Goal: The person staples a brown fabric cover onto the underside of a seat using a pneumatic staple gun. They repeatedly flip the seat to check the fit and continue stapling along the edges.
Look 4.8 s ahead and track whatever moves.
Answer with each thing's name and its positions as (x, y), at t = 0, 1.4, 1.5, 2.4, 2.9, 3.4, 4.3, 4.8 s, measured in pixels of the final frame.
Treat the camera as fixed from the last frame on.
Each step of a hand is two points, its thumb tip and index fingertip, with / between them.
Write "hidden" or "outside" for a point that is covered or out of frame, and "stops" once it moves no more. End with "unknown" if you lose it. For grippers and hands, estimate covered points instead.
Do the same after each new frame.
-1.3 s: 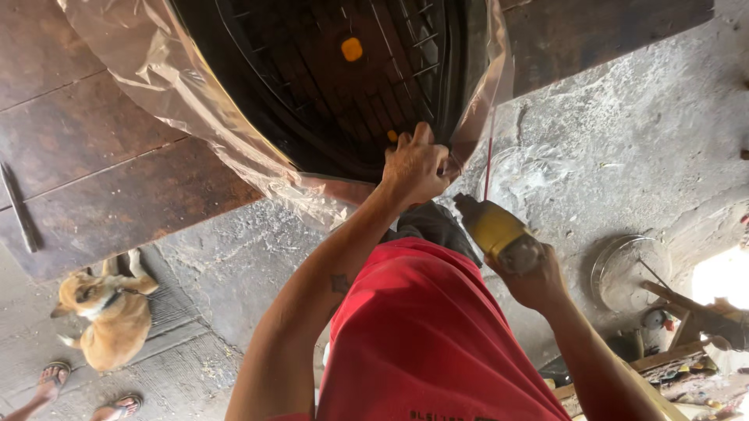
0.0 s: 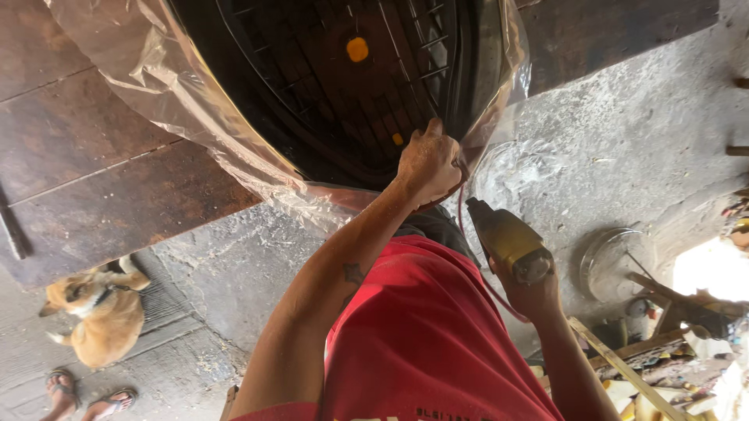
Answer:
motorcycle seat with brown cover: (339, 47) (348, 80) (352, 80) (360, 66) (339, 37) outside outside outside
yellow pneumatic staple gun: (509, 240) (501, 249) (496, 238) (502, 228) (582, 207) (593, 10) (572, 51) (572, 51)
left hand: (446, 169)/(456, 159) (418, 220)/(427, 176) (408, 209)/(426, 169) (427, 200)/(438, 171) (440, 203)/(422, 161) (522, 83)/(482, 28) (145, 50)/(113, 23) (230, 80)/(225, 55)
right hand: (493, 259)/(499, 251) (488, 268)/(504, 259) (485, 262)/(499, 249) (495, 257)/(491, 243) (575, 218)/(574, 220) (547, 46)/outside outside outside

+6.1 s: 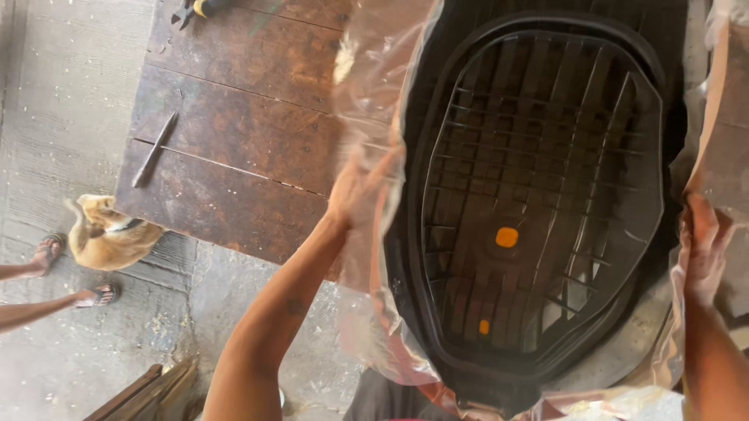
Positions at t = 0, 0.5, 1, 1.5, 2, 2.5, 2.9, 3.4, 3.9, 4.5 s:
motorcycle seat with brown cover: (538, 140) (560, 230) outside (469, 302) (432, 361) (430, 365) (430, 373) (433, 364) (434, 361) (435, 369)
left hand: (387, 182)/(386, 156) (398, 78)/(391, 36) unknown
right hand: (679, 209)/(702, 184) outside unknown

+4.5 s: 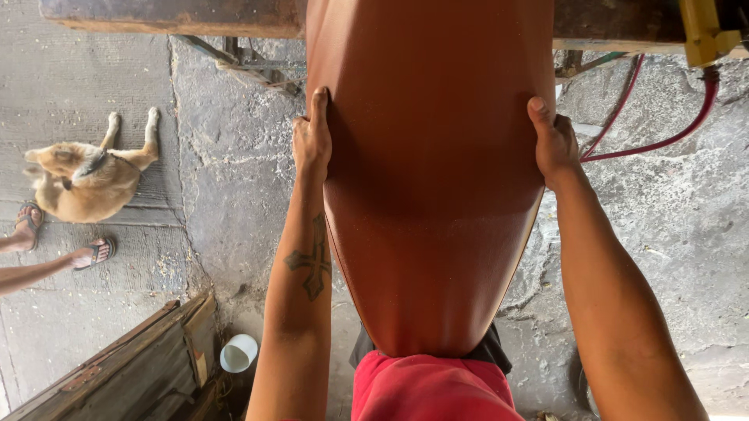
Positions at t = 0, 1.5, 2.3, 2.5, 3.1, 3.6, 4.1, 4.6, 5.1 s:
motorcycle seat with brown cover: (431, 123) (435, 138) (434, 147) (434, 149) (432, 153) (436, 154) (432, 150) stops
left hand: (319, 83)/(307, 120) (316, 102)/(323, 138) (316, 109)/(307, 137) (313, 112)/(309, 141) (298, 115)/(319, 123) (304, 115)/(325, 142) (302, 115)/(319, 146) (299, 117)/(306, 147) (309, 118)/(305, 140)
right hand: (535, 93)/(539, 109) (548, 100)/(545, 137) (544, 102)/(549, 122) (548, 106)/(539, 117) (557, 106)/(525, 105) (541, 117)/(523, 118) (548, 117)/(533, 128) (555, 97)/(539, 129) (544, 94)/(543, 109)

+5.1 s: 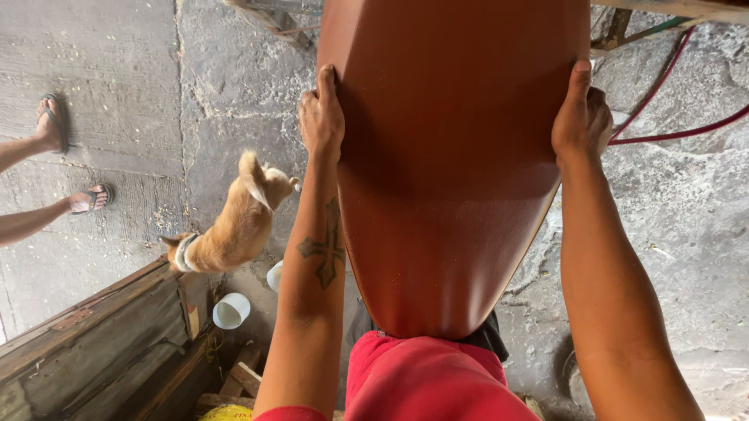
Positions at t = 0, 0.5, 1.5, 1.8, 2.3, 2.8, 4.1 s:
motorcycle seat with brown cover: (451, 111) (451, 111) (441, 119) (439, 117) (438, 115) (439, 115) outside
left hand: (325, 63)/(317, 91) (313, 63)/(322, 86) (299, 75)/(316, 102) (300, 72)/(327, 87) (282, 87)/(310, 80) (283, 101)/(315, 95) unknown
right hand: (591, 56)/(581, 78) (591, 56)/(572, 79) (569, 50)/(534, 64) (581, 49)/(545, 63) (597, 60)/(563, 75) (590, 94)/(572, 80) outside

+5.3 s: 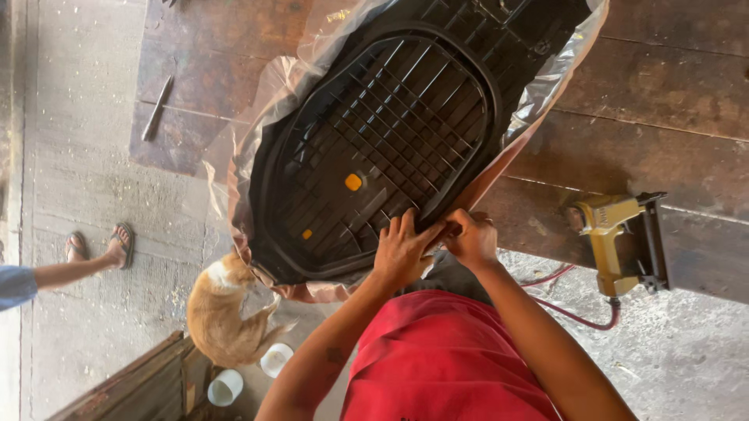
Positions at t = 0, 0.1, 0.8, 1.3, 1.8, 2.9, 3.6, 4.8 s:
motorcycle seat with brown cover: (404, 123) (403, 123) (406, 121) (410, 124) (410, 128) (415, 134) (422, 128) (429, 124)
yellow pneumatic staple gun: (614, 240) (614, 240) (614, 240) (614, 240) (614, 240) (618, 228) (617, 234) (501, 219)
left hand: (430, 259)/(444, 223) (427, 252)/(443, 223) (433, 249)/(448, 223) (434, 254)/(450, 224) (431, 256)/(452, 223) (437, 254)/(452, 225) (450, 249)/(459, 222) (463, 245)/(461, 233)
right hand: (438, 228)/(446, 218) (438, 227)/(444, 219) (457, 215)/(452, 217) (458, 216)/(456, 216) (459, 217)/(456, 218) (571, 233)/(603, 221) (582, 235)/(605, 228) (490, 232)/(506, 237)

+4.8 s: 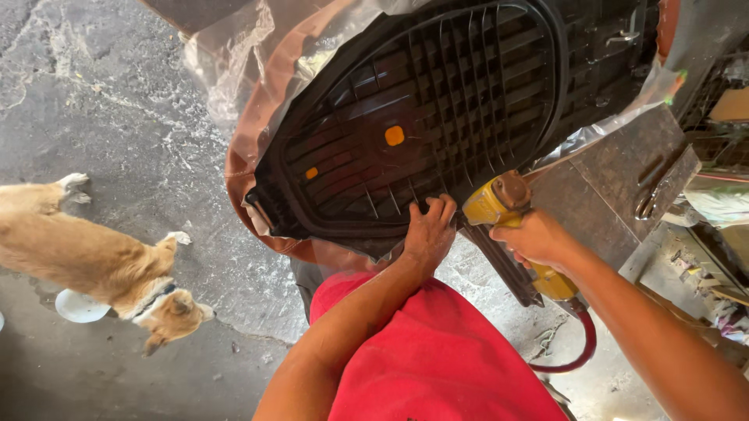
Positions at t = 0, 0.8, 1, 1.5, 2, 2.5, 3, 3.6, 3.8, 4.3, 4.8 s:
motorcycle seat with brown cover: (462, 105) (462, 106) (461, 105) (458, 105) (462, 102) (473, 98) (293, 94) (552, 159) (554, 167) (627, 156) (631, 125)
yellow pneumatic staple gun: (515, 228) (534, 217) (537, 215) (593, 244) (565, 235) (585, 263) stops
left hand: (443, 235)/(443, 222) (447, 235)/(446, 219) (449, 232)/(448, 218) (434, 234)/(459, 210) (431, 240)/(446, 217) (392, 287)/(390, 268) (211, 208)/(214, 174) (578, 276)/(696, 173) (596, 252)/(717, 177) (568, 205)/(679, 104) (650, 83)/(671, 32)
right hand: (493, 234)/(502, 243) (512, 222)/(523, 231) (518, 221)/(530, 231) (571, 243)/(576, 248) (527, 238)/(568, 221) (441, 206)/(436, 191) outside (560, 134)/(536, 114) (544, 168)/(523, 154) (663, 202)/(722, 164) (674, 122)/outside

